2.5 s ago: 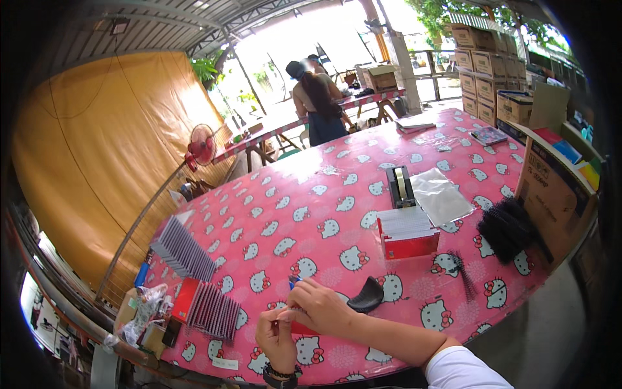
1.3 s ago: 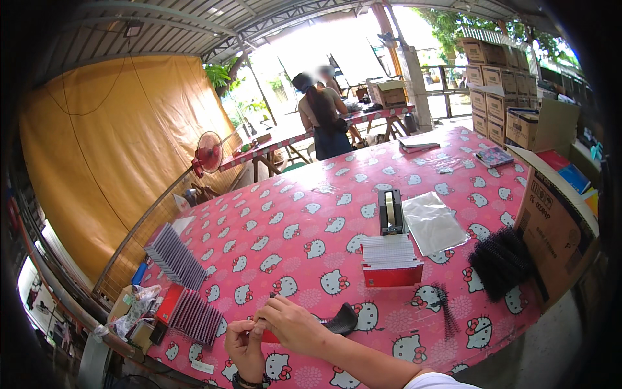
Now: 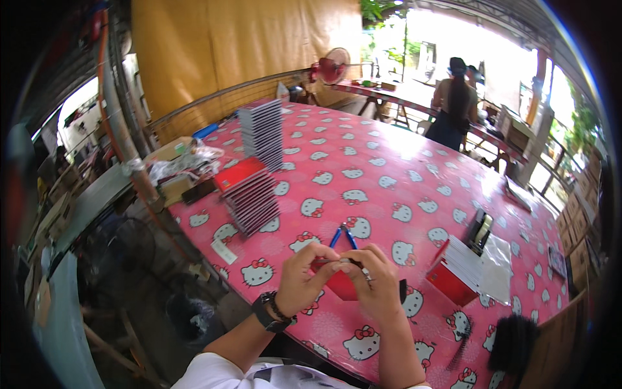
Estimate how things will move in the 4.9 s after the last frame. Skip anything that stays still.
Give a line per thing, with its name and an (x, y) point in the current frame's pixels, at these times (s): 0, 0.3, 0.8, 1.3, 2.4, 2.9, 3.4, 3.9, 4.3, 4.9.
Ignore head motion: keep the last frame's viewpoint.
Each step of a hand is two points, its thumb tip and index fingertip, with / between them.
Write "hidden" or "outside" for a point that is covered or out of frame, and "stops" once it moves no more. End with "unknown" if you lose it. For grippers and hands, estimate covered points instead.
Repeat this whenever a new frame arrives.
red notebook: (337, 280) (339, 267) (238, 161) (259, 170) (240, 173) stops
red notebook: (451, 284) (451, 284) (451, 284) (451, 284) (355, 313) (351, 319) (342, 315) (347, 319) (345, 320) (337, 320)
black curved rubber pad: (402, 291) (402, 291) (402, 291) (390, 296) (387, 290) stops
black spiral binding coil: hidden hidden hidden hidden (463, 340) (463, 340) (457, 339) (420, 330) (389, 326) (384, 329)
left hand: (341, 267)/(333, 253) (327, 265)/(325, 247) (237, 149)/(234, 147) (262, 194)/(256, 159) (341, 304)/(344, 289) (341, 316)/(359, 309) (345, 318)/(354, 315) (350, 320)/(359, 314) (352, 322)/(356, 317) (359, 339)/(366, 326)
right hand: (346, 266)/(346, 256) (354, 251)/(357, 245) (388, 274)/(393, 260) (378, 319)/(391, 293) (372, 318)/(374, 312) (372, 319)/(373, 315) (461, 328)/(467, 329) (416, 332)/(423, 313) (377, 335)/(377, 326) (378, 317)/(392, 291)

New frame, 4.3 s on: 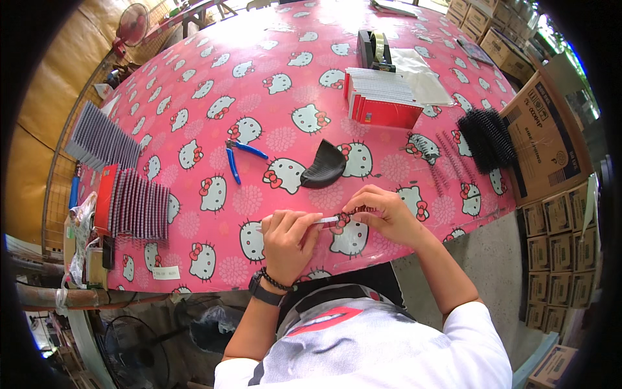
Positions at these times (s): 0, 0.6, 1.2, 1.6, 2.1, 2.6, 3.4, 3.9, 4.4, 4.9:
red notebook: (311, 223) (301, 230) (305, 229) (298, 233) (302, 231) (304, 230) (304, 229) (285, 239) (109, 191) (108, 194)
red notebook: (388, 114) (388, 114) (388, 114) (388, 114) (388, 114) (388, 114) (388, 114) (388, 114) (388, 114) (372, 110)
black curved rubber pad: (325, 165) (325, 165) (354, 192) (341, 221) (330, 214) (317, 207) (326, 171) (326, 171) (327, 180) (319, 167)
black spiral binding coil: (362, 212) (359, 221) (372, 243) (352, 253) (329, 244) (323, 243) (278, 225) (243, 247) (117, 197) (109, 200)
left hand: (319, 225)/(318, 217) (341, 235)/(335, 217) (327, 235)/(315, 222) (317, 241)/(311, 231) (307, 236)/(280, 207) (311, 232)/(287, 216) (307, 219)/(295, 206) (287, 223)/(275, 214) (95, 210)/(87, 212) (125, 192)/(115, 179)
right hand: (354, 217)/(346, 209) (339, 199)/(330, 163) (356, 208)/(343, 196) (347, 234)/(334, 221) (339, 230)/(325, 218) (323, 215)/(315, 207) (305, 219)/(301, 201) (283, 231)/(288, 209) (330, 204)/(324, 161) (379, 104)/(380, 90)

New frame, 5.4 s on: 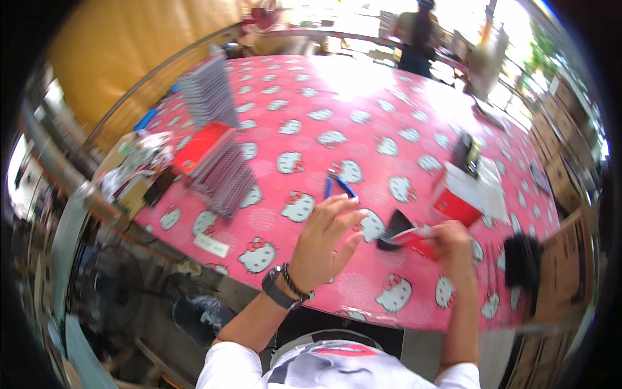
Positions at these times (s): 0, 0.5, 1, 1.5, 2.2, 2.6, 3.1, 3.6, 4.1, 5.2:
red notebook: (418, 241) (373, 267) (364, 265) (361, 264) (361, 267) (360, 267) (361, 265) (363, 273) stops
black curved rubber pad: (395, 230) (395, 230) (395, 230) (395, 230) (395, 230) (395, 230) (394, 233) (405, 247) (398, 269) (376, 252)
black spiral binding coil: hidden (476, 264) (420, 270) (406, 273) (396, 284) (399, 285) (408, 290) (402, 296) (389, 291) (375, 281)
left hand: (356, 236)/(360, 213) (354, 265)/(370, 257) (345, 260)/(357, 253) (378, 275)/(382, 266) (381, 281)/(390, 268) (382, 285)/(389, 274) (386, 281)/(391, 272) (382, 281)/(378, 268) (365, 281)/(362, 269) (355, 277)/(347, 256)
right hand: (429, 240)/(431, 234) (465, 255)/(465, 253) (416, 264)/(417, 250) (401, 278)/(402, 268) (397, 284)/(397, 269) (393, 291)/(399, 283) (390, 253)/(394, 222) (407, 262)/(402, 245) (399, 280)/(393, 273) (379, 262)/(373, 257)

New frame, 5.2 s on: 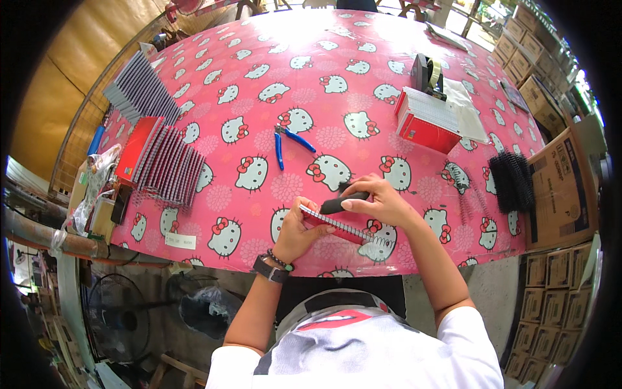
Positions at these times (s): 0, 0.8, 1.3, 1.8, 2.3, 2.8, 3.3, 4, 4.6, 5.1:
red notebook: (333, 227) (340, 224) (325, 227) (195, 164) (144, 135) (137, 136) (134, 147) stops
red notebook: (430, 135) (430, 135) (430, 135) (430, 135) (430, 135) (419, 130) (333, 228) (354, 223) (352, 223) (348, 221)
black curved rubber pad: (342, 201) (356, 185) (356, 185) (356, 185) (358, 175) (351, 181) stops
black spiral binding coil: (352, 231) (340, 211) (324, 219) (197, 143) hidden hidden hidden hidden hidden hidden
black spiral binding coil: (477, 195) (477, 195) (477, 195) (477, 195) (477, 195) (477, 195) (477, 195) (474, 201) (400, 218) (392, 230)
left hand: (330, 233)/(314, 213) (330, 217)/(325, 206) (325, 223)/(318, 214) (149, 151)/(154, 147) (174, 111)/(157, 91) (159, 147)/(126, 105) (330, 233)/(332, 210) (334, 224)/(352, 214) (344, 225)/(352, 216) (347, 229)/(353, 217)
right hand: (348, 212)/(341, 207) (338, 217)/(335, 199) (328, 223)/(334, 209) (347, 209)/(365, 150) (356, 200)/(360, 169) (431, 123)/(433, 120) (344, 227)/(347, 218) (461, 175)/(464, 170) (385, 223)/(381, 210) (372, 230)/(366, 215)

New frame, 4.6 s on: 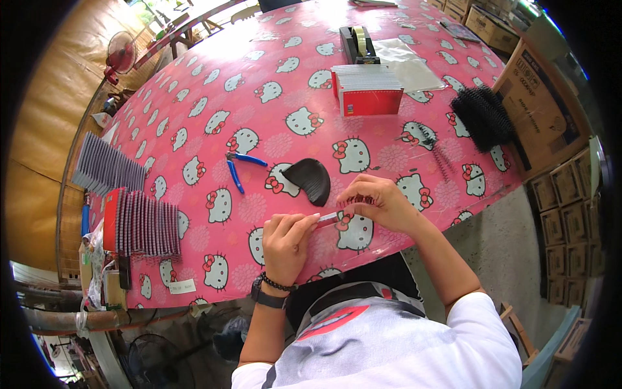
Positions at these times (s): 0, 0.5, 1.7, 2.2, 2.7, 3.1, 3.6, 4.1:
red notebook: (313, 223) (308, 224) (298, 226) (303, 236) (290, 231) (302, 231) (304, 230) (284, 238)
black curved rubber pad: (310, 180) (310, 180) (303, 184) (345, 216) (335, 224) (323, 213) (305, 221) (314, 184)
black spiral binding coil: (361, 200) (359, 215) (363, 235) (367, 240) (362, 242) (340, 239) (320, 231) (285, 219)
left hand: (311, 226)/(315, 215) (317, 228)/(316, 216) (339, 232)/(333, 221) (323, 239)/(310, 231) (309, 232)/(270, 206) (308, 238)/(284, 223) (308, 234)/(284, 219) (294, 218)/(282, 208)
right hand: (351, 209)/(342, 198) (343, 220)/(332, 207) (309, 202)/(295, 176) (352, 224)/(339, 212) (351, 227)/(330, 221) (329, 218)/(319, 210) (309, 222)/(307, 211) (305, 224)/(301, 208)

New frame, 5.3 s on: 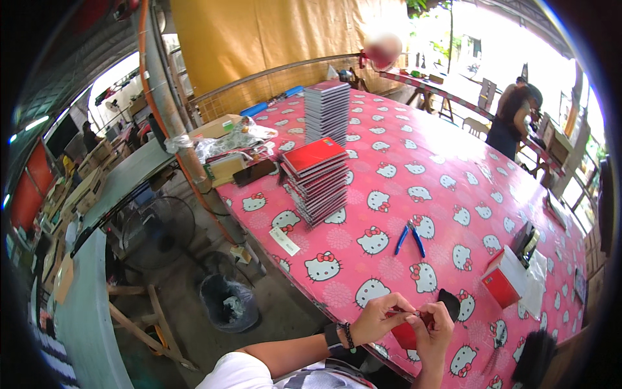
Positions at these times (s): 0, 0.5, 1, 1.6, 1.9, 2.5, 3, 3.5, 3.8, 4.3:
red notebook: (406, 331) (411, 313) (306, 150) (317, 149) stops
red notebook: (500, 288) (500, 288) (500, 288) (498, 287) (499, 286) (400, 318) (405, 317) (407, 311) stops
black curved rubber pad: (449, 303) (449, 303) (444, 310) (441, 292) stops
black spiral binding coil: (412, 313) (422, 305) (314, 163) (326, 161) hidden hidden hidden hidden hidden hidden
black spiral binding coil: hidden hidden hidden hidden hidden hidden hidden (510, 348) (442, 325) (436, 331)
left hand: (408, 316)/(409, 309) (402, 290)/(406, 285) (276, 143)/(269, 134) (328, 170)/(328, 155) (357, 212)/(358, 199) (391, 310)/(395, 305) (398, 315)/(417, 313) (401, 313)/(420, 309) (411, 315)/(421, 308) (412, 318)/(417, 311)
right hand: (408, 316)/(421, 314) (413, 324)/(435, 300) (423, 328)/(444, 309) (504, 293)/(511, 285) (512, 287)/(514, 284) (413, 323)/(416, 321) (458, 326)/(458, 323) (514, 334)/(518, 330) (441, 330)/(443, 319) (434, 331)/(434, 323)

